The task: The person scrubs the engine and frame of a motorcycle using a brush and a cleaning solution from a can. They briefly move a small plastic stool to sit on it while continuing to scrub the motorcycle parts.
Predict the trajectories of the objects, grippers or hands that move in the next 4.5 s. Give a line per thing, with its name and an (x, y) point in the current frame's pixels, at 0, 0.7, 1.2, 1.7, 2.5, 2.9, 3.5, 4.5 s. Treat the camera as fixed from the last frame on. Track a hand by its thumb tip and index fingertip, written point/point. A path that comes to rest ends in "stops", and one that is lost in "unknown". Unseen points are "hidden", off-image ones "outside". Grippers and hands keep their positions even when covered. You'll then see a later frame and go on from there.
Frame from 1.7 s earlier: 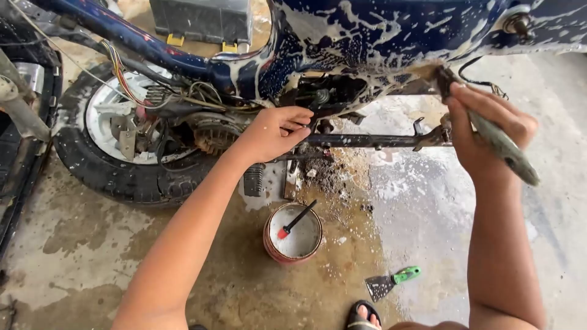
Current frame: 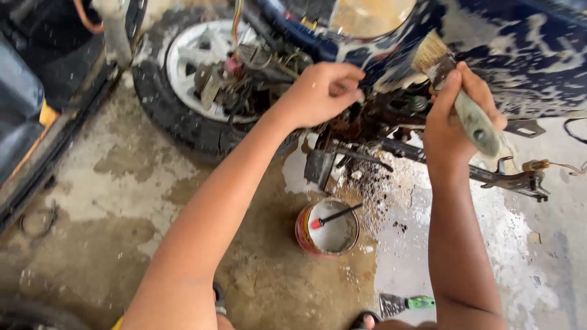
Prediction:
paintbrush with grey-green handle: (459, 97) (418, 121) (415, 133) (408, 130) (346, 106) (358, 96) (361, 108) (348, 105)
left hand: (359, 100)/(364, 80) (355, 98)/(358, 83) (360, 100)/(364, 84) (367, 97)/(368, 84) (345, 114)/(350, 96) (352, 105)/(362, 85) (348, 114)/(360, 93) (347, 109)/(356, 95)
right hand: (446, 80)/(463, 91) (397, 114)/(401, 106) (396, 122)/(398, 116) (389, 118)/(389, 115) (362, 201)/(349, 186) (375, 210)/(368, 202) (379, 204)/(371, 195) (380, 211)/(371, 201)

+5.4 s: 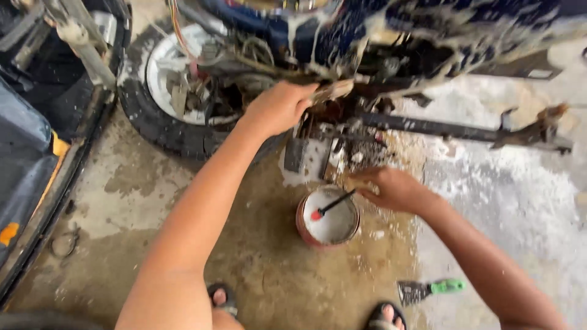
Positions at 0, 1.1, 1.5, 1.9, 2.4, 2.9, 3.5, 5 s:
paintbrush with grey-green handle: (309, 98) (311, 63) (311, 67) (316, 77) (312, 67) (314, 71) (289, 77) (268, 51)
left hand: (307, 98)/(320, 81) (309, 74)/(319, 49) (308, 79)/(316, 52) (310, 83)/(317, 58) (311, 79)/(319, 53) (314, 81)/(320, 54) (286, 87)/(294, 67) (274, 58)/(279, 44)

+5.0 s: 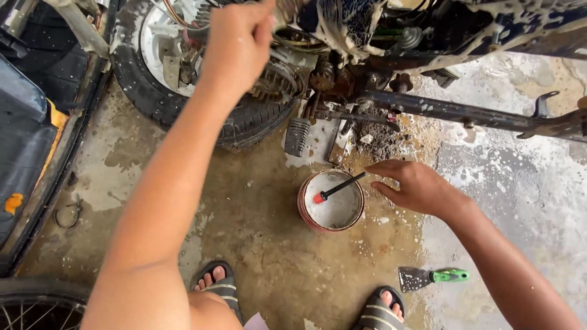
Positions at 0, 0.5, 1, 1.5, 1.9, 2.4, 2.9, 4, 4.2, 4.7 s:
paintbrush with grey-green handle: (270, 15) (323, 75) (347, 147) (326, 208) (342, 214) (448, 111) (473, 113) (394, 102) (403, 104) (411, 101)
left hand: (276, 23)/(282, 6) (319, 87)/(323, 86) (351, 146)/(349, 136) (333, 152)/(323, 146) (326, 125)/(319, 119) (313, 88)/(317, 77) (366, 155)/(373, 125) (347, 120)/(350, 102) (338, 113)/(340, 95) (347, 134)/(355, 113)
right hand: (371, 186)/(364, 171) (349, 182)/(344, 171) (346, 163)/(355, 123) (323, 217)/(333, 213) (339, 221)/(339, 213) (431, 107)/(443, 101) (466, 98)/(477, 84) (393, 88)/(405, 74) (407, 91)/(419, 80) (412, 87)/(426, 75)

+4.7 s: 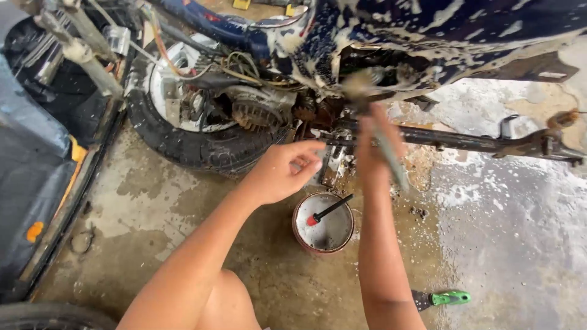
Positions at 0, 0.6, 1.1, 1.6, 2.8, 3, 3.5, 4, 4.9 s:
paintbrush with grey-green handle: (376, 130) (393, 127) (423, 96) (421, 89) (312, 230) (336, 208) (406, 121) (391, 122) (462, 127)
left hand: (315, 163)/(324, 144) (315, 164)/(324, 149) (323, 169)/(332, 152) (321, 170)/(331, 152) (298, 164)/(305, 148) (293, 162)/(301, 145) (296, 162)/(305, 146) (302, 165)/(312, 150) (294, 166)/(303, 147)
right hand: (376, 118)/(386, 108) (379, 114)/(386, 102) (395, 80)/(404, 67) (396, 80)/(399, 73) (314, 236)/(318, 231) (318, 205)/(319, 202) (394, 99)/(399, 84) (377, 109)/(375, 95) (469, 101)/(459, 82)

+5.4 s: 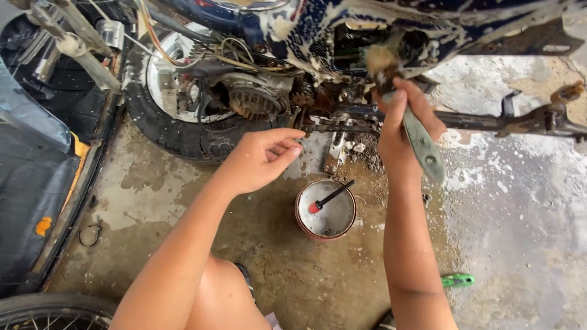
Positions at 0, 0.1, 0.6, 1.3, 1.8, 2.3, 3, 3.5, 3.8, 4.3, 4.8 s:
paintbrush with grey-green handle: (405, 112) (408, 115) (366, 108) (393, 109) (357, 110) (374, 102) (364, 106) (402, 91) (401, 86) (408, 85) (446, 117)
left hand: (295, 150)/(303, 134) (295, 150)/(304, 134) (295, 150)/(303, 134) (296, 150)/(304, 134) (299, 151)/(306, 135) (295, 152)/(300, 135) (304, 154)/(311, 137) (299, 151)/(308, 136) (302, 152)/(311, 136) (302, 151)/(310, 133) (354, 111)/(354, 72)
right hand: (408, 93)/(402, 82) (407, 97)/(404, 87) (365, 90)/(357, 84) (385, 92)/(378, 83) (359, 95)/(351, 88) (376, 91)/(367, 83) (364, 93)/(355, 86) (388, 80)/(377, 82) (391, 71)/(379, 75) (397, 72)/(385, 72) (434, 93)/(421, 95)

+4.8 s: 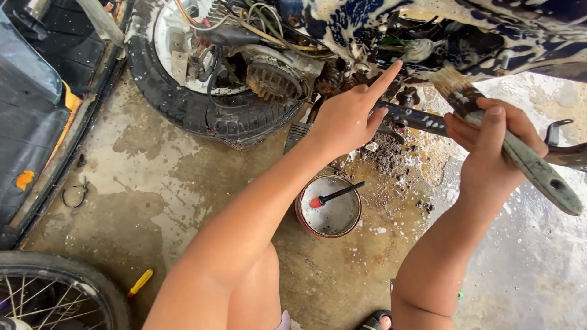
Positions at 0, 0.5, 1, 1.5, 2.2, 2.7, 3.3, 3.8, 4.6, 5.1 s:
paintbrush with grey-green handle: (500, 136) (502, 138) (515, 147) (498, 143) (464, 92) (441, 135) (343, 203) (459, 120) (453, 116) (469, 129)
left hand: (385, 108)/(396, 65) (386, 96)/(405, 65) (382, 98)/(398, 64) (374, 98)/(385, 63) (323, 109)/(329, 76) (317, 116)/(322, 82) (311, 133)/(317, 96) (311, 134)/(319, 96) (306, 132)/(313, 93) (311, 134)/(318, 96)
right hand: (494, 106)/(474, 105) (493, 107)/(473, 107) (507, 115)/(489, 111) (479, 117)/(486, 101) (459, 73)/(457, 67) (415, 125)/(403, 117) (333, 206)/(326, 209) (431, 109)/(440, 89) (429, 115)/(435, 91) (454, 120)/(458, 100)

